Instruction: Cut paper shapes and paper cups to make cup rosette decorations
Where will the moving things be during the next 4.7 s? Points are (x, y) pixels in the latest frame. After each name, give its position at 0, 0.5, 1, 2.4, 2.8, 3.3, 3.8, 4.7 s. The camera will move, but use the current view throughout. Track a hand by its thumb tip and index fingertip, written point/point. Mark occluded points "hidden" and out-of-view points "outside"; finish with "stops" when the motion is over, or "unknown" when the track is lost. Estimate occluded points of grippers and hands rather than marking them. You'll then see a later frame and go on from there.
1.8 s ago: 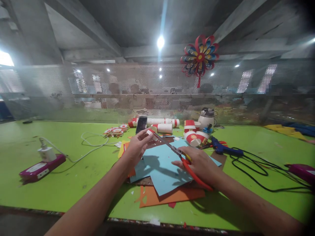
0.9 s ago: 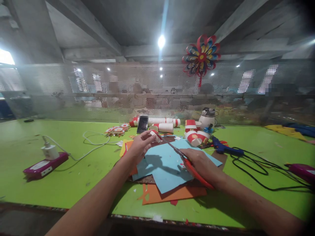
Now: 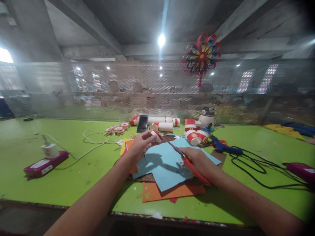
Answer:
right hand: (183, 159)/(175, 153) (183, 160)/(176, 157) (184, 160)/(178, 160) (183, 161)/(177, 161) stops

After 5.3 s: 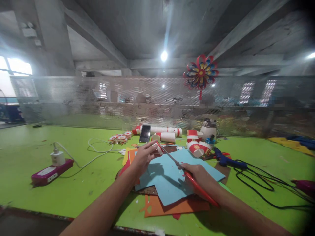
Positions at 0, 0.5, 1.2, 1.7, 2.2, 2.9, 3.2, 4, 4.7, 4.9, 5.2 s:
left hand: (158, 145)/(159, 140) (158, 146)/(159, 143) (159, 146)/(161, 145) stops

